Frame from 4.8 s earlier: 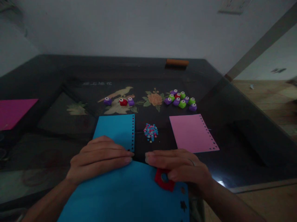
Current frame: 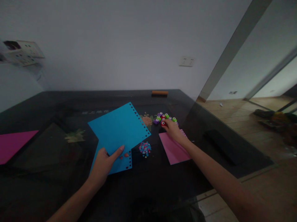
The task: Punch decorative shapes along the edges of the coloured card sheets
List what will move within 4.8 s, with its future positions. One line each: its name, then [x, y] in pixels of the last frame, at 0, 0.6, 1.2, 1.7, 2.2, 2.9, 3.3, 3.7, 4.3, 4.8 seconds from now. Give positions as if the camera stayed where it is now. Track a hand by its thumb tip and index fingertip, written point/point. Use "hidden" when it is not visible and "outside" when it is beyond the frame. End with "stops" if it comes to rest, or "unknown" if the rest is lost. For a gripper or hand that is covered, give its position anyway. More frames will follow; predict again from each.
blue card sheet: [119, 128] [121, 130] [127, 135] [129, 136] [129, 135] [127, 135] [127, 138] [128, 143] [125, 156] [124, 159]
left hand: [126, 146]/[123, 152] [125, 147]/[123, 151] [132, 152]/[130, 152] [132, 157]/[131, 160] [133, 157]/[132, 157] [135, 158]/[133, 158] [136, 159]/[135, 159] [132, 166]/[133, 177] [136, 161]/[137, 161] [139, 163]/[138, 167]
right hand: [163, 125]/[161, 123] [161, 125]/[159, 122] [151, 149]/[151, 148] [151, 148]/[152, 150] [152, 146]/[153, 150] [152, 146]/[154, 149] [154, 144]/[155, 148] [153, 146]/[154, 149] [142, 160]/[145, 163] [140, 164]/[143, 166]

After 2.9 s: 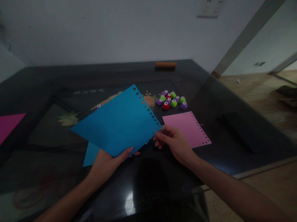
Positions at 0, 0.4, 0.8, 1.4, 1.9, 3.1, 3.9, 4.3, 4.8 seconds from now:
blue card sheet: [121, 121] [121, 125] [122, 131] [120, 146] [119, 149] [120, 149] [120, 149] [121, 150] [125, 149]
left hand: [132, 148]/[131, 146] [134, 148]/[133, 146] [128, 159]/[130, 168] [133, 152]/[134, 151] [138, 153]/[136, 157] [137, 156]/[137, 160] [137, 156]/[138, 160] [138, 155]/[138, 159] [132, 150]/[131, 152]
right hand: [154, 134]/[156, 137] [155, 133]/[157, 136] [154, 135]/[156, 138] [140, 151]/[144, 152] [138, 155]/[143, 156] [139, 158]/[143, 158] [137, 159]/[144, 157] [138, 158]/[144, 156] [142, 152]/[145, 152]

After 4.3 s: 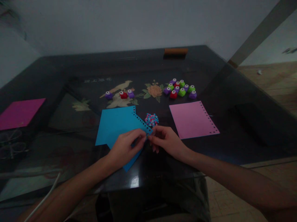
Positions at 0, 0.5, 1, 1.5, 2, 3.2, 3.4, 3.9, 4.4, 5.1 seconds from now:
blue card sheet: [129, 132] [133, 131] [152, 118] [215, 87] [212, 91] [166, 103] [161, 99] [164, 103] [172, 113] [215, 107]
left hand: [144, 139]/[145, 142] [139, 132]/[138, 135] [128, 118]/[127, 119] [151, 117]/[151, 118] [151, 117]/[153, 117] [149, 112]/[146, 116] [144, 111]/[136, 121] [148, 114]/[141, 124] [156, 117]/[146, 125] [177, 122]/[178, 111]
right hand: [145, 139]/[151, 140] [149, 135]/[152, 135] [175, 115]/[176, 116] [235, 96]/[235, 98] [231, 103]/[231, 106] [193, 113]/[189, 114] [183, 116]/[178, 112] [180, 116]/[181, 120] [194, 105]/[188, 106] [224, 105]/[221, 106]

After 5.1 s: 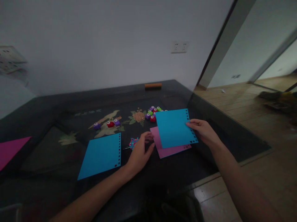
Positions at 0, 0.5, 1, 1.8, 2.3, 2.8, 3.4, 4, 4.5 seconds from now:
blue card sheet: [174, 128] [170, 135] [169, 137] stops
left hand: [153, 143]/[153, 133] [152, 149]/[156, 139] [153, 150]/[157, 140] unknown
right hand: [184, 125]/[185, 125] [178, 129]/[179, 127] [177, 130]/[178, 127] [178, 131]/[179, 126] [181, 128]/[180, 125] [159, 125]/[158, 125] [160, 126]/[158, 126] [170, 119]/[168, 119] [183, 127]/[183, 125]

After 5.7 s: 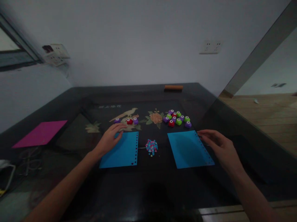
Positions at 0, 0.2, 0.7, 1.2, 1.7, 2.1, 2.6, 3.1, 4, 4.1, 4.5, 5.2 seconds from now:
blue card sheet: [121, 149] [121, 149] [121, 149] [121, 149] [121, 149] [121, 148] [120, 147] [118, 134] [128, 142] stops
left hand: [124, 132]/[129, 129] [116, 134]/[119, 130] [119, 145]/[119, 131] [119, 145]/[120, 132] [118, 145]/[120, 132] [118, 145]/[119, 132] [118, 143]/[117, 131] [111, 130]/[112, 128] [123, 146]/[127, 140] [124, 149]/[128, 143] [124, 147]/[127, 139] [126, 155]/[129, 146]
right hand: [201, 137]/[199, 133] [173, 138]/[169, 133] [134, 142]/[135, 130] [134, 143]/[134, 132] [134, 142]/[133, 131] [134, 142]/[133, 132] [134, 141]/[137, 139] [133, 130]/[137, 132] [144, 129]/[148, 130] [145, 131]/[149, 131] [144, 127]/[148, 129] [145, 127]/[149, 129]

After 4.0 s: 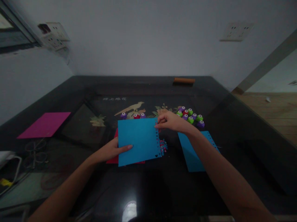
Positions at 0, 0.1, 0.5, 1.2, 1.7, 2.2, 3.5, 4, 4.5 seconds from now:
blue card sheet: [138, 141] [139, 143] [140, 141] [140, 142] [141, 142] [140, 141] [145, 145] [167, 130] [166, 129]
left hand: [132, 145]/[134, 138] [133, 148]/[136, 140] [133, 146]/[135, 136] [135, 154]/[137, 143] [135, 154]/[136, 148] [134, 152]/[136, 137] [137, 158]/[143, 142] [124, 114]/[122, 110] [126, 119]/[126, 115]
right hand: [155, 128]/[159, 129] [156, 129]/[160, 131] [156, 126]/[160, 127] [157, 126]/[161, 128] [158, 126]/[162, 129] [157, 125]/[161, 127] [159, 150]/[165, 151] [176, 140]/[179, 143] [175, 142]/[177, 143]

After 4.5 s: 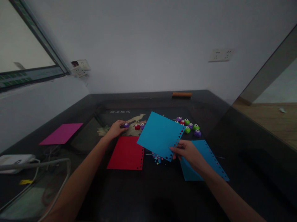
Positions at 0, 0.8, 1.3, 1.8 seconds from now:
blue card sheet: [161, 136] [168, 126] [167, 128] [169, 126]
purple craft punch: [126, 126] [154, 148] [157, 154] [157, 154]
left hand: [128, 129]/[128, 126] [159, 149]/[161, 147] [159, 154]/[160, 150] [160, 156]/[159, 151]

